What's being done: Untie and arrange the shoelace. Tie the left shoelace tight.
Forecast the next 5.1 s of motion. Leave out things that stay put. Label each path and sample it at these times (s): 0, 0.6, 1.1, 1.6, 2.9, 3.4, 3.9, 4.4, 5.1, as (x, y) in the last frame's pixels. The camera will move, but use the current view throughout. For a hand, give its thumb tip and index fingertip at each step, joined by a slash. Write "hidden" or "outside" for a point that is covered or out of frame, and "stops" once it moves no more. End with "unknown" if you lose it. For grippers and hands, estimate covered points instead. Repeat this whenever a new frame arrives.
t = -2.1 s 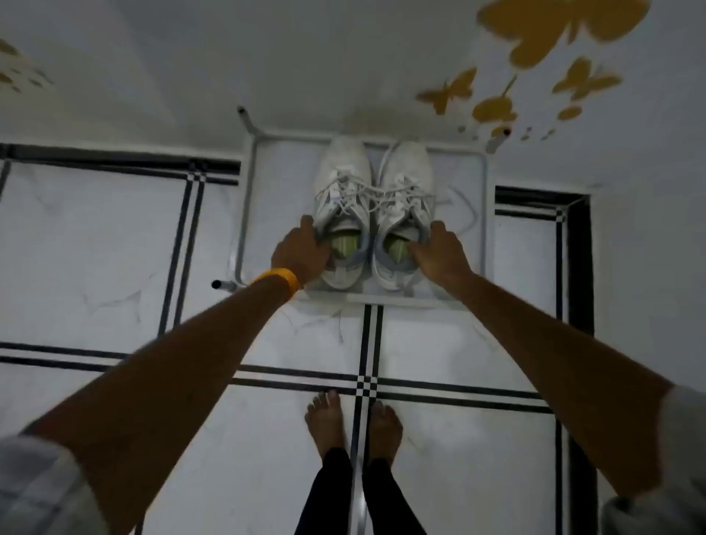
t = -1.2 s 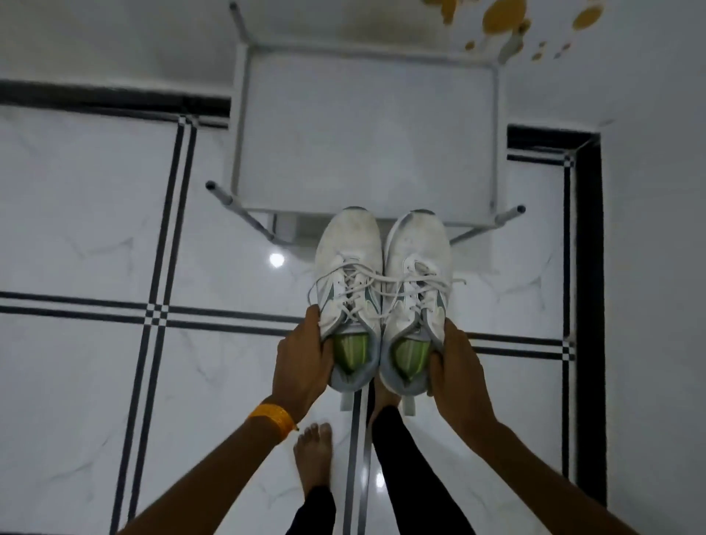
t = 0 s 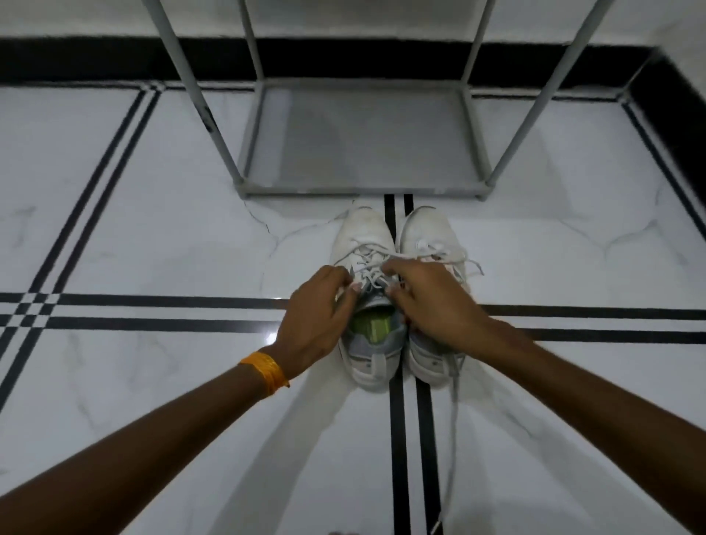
white sneaker with green insole: (367, 298) (371, 303) (370, 300) (374, 315) (373, 316) (373, 310) (373, 315) (369, 298) (372, 298)
left hand: (357, 282)/(352, 287) (375, 292)/(346, 296) (375, 284)/(349, 289) (405, 208)/(369, 219) (381, 153)/(393, 114) (419, 164)/(407, 184) (388, 125)/(383, 160) (262, 249)/(256, 238) (352, 289)/(352, 278)
right hand: (389, 286)/(379, 277) (383, 298)/(408, 299) (380, 296)/(403, 299) (437, 122)/(457, 158) outside/(448, 11) (420, 144)/(422, 161) (387, 167)/(396, 186) (508, 238)/(513, 252) (412, 278)/(406, 274)

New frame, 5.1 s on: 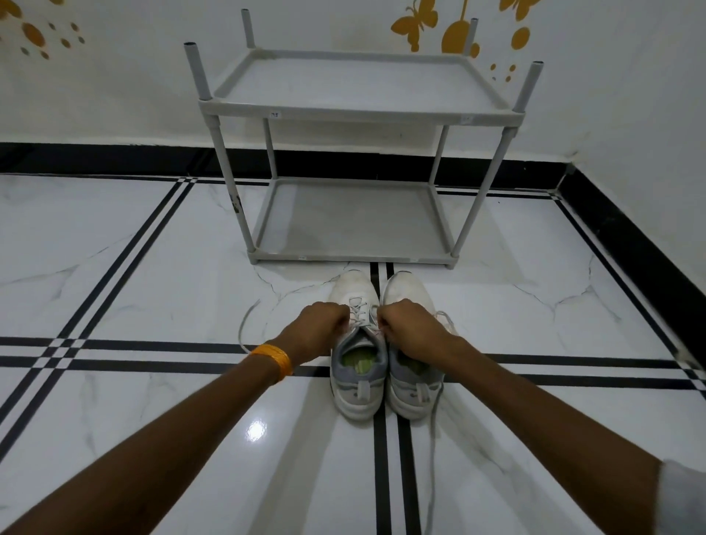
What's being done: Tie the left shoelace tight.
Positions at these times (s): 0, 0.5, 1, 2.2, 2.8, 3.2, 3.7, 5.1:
left hand: (341, 334)/(341, 325) (335, 340)/(334, 324) (338, 342)/(332, 332) (355, 307)/(344, 301) (365, 305)/(365, 303) (370, 308)/(364, 305) (367, 305)/(358, 305) (356, 308)/(363, 315)
right hand: (390, 325)/(385, 322) (405, 334)/(398, 326) (354, 310)/(351, 305) (359, 312)/(362, 302) (360, 321)/(360, 304) (362, 322)/(358, 303) (370, 309)/(362, 308) (366, 307)/(367, 296)

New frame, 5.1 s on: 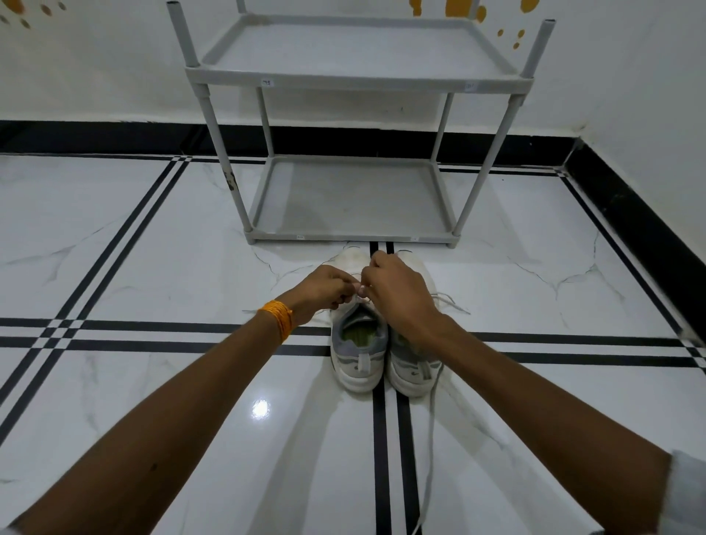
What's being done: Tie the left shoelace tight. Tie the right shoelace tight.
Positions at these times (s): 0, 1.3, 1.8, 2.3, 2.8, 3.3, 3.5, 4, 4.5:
white sneaker with green insole: (357, 320) (347, 321) (345, 319) (346, 321) (345, 321) (344, 321) (344, 323) (327, 317) (347, 319)
left hand: (354, 287)/(362, 293) (309, 296)/(303, 300) (303, 306)/(298, 306) (356, 301)/(352, 299) (346, 313)/(354, 281) (321, 323)/(327, 309) (317, 324)/(324, 312) (306, 297)/(310, 282) (409, 312)/(403, 307)
right hand: (365, 286)/(365, 275) (403, 306)/(405, 302) (409, 314)/(406, 304) (370, 313)/(376, 306) (388, 313)/(385, 310) (397, 320)/(388, 306) (395, 316)/(386, 311) (370, 314)/(362, 305) (434, 310)/(443, 323)

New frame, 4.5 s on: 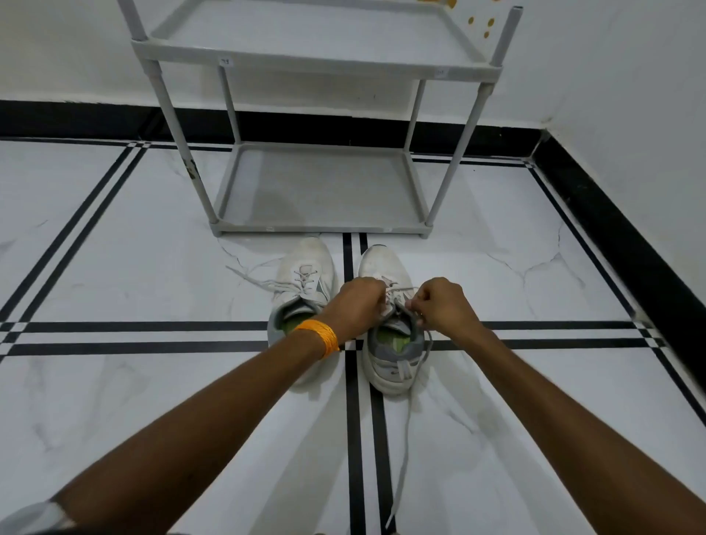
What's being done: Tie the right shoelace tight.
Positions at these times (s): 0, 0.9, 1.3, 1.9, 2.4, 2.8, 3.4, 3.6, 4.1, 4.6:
left hand: (382, 304)/(377, 299) (385, 309)/(360, 310) (382, 244)/(355, 264) (402, 203)/(395, 224) (411, 260)/(408, 224) (406, 222)/(397, 196) (399, 227)/(395, 233) (390, 223)/(392, 232) (334, 282)/(340, 269) (377, 293)/(375, 296)
right hand: (407, 301)/(415, 315) (396, 311)/(417, 316) (413, 257)/(430, 277) (419, 246)/(410, 222) (422, 162)/(415, 178) (458, 150)/(450, 148) (391, 231)/(399, 231) (415, 226)/(411, 237) (439, 312)/(443, 302) (407, 297)/(412, 300)

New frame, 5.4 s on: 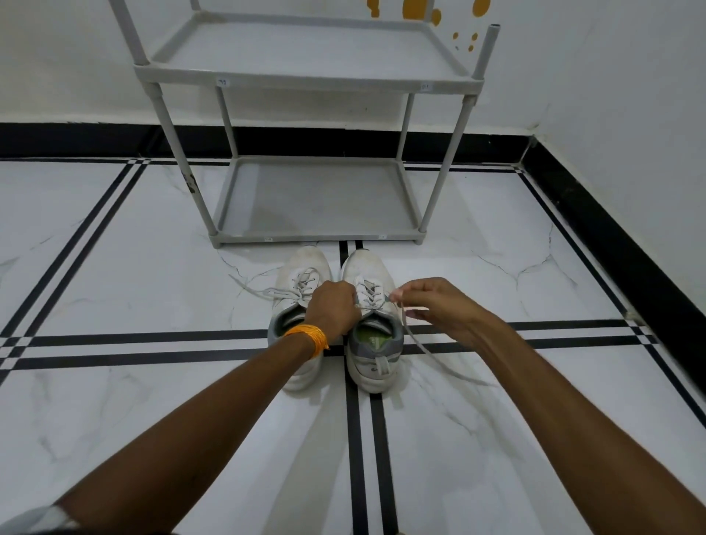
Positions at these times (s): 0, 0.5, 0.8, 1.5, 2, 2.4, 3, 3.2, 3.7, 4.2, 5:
left hand: (353, 307)/(350, 308) (354, 293)/(341, 298) (368, 273)/(374, 285) (380, 281)/(362, 272) (384, 284)/(366, 272) (385, 280)/(371, 288) (362, 292)/(377, 290) (365, 284)/(368, 289) (361, 286)/(362, 297) (363, 287)/(366, 298) (324, 299)/(326, 293)
right hand: (394, 297)/(390, 304) (376, 291)/(376, 280) (376, 284)/(378, 274) (376, 302)/(371, 277) (379, 302)/(370, 274) (380, 299)/(378, 283) (385, 294)/(383, 303) (381, 290)/(373, 305) (366, 299)/(368, 278) (367, 289)/(374, 289) (423, 311)/(425, 316)

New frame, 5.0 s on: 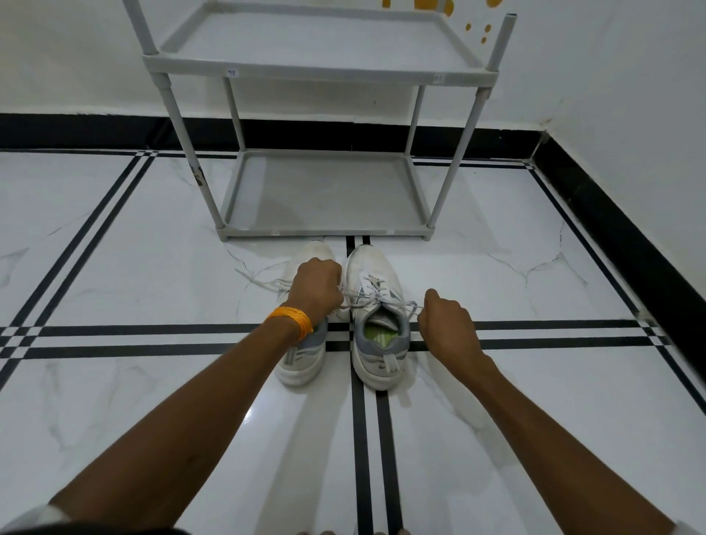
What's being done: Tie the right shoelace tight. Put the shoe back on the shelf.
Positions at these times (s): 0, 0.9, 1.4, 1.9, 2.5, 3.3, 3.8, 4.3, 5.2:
white sneaker with green insole: (306, 320) (306, 320) (306, 320) (306, 320) (306, 320) (279, 312) (298, 254) outside outside
white sneaker with green insole: (377, 315) (379, 316) (377, 316) (377, 321) (379, 318) (375, 314) (374, 292) (398, 186) outside
left hand: (331, 294)/(333, 289) (337, 290)/(341, 262) (365, 311)/(375, 299) (363, 294)/(359, 295) (380, 283)/(362, 300) (326, 286)/(331, 258) (299, 299)/(295, 283) (280, 194)/(277, 158) outside
right hand: (430, 308)/(433, 314) (435, 300)/(433, 291) (398, 308)/(399, 310) (391, 315)/(395, 304) (398, 328)/(401, 309) (381, 316)/(400, 299) (402, 303)/(399, 299) (440, 205)/(427, 198) outside

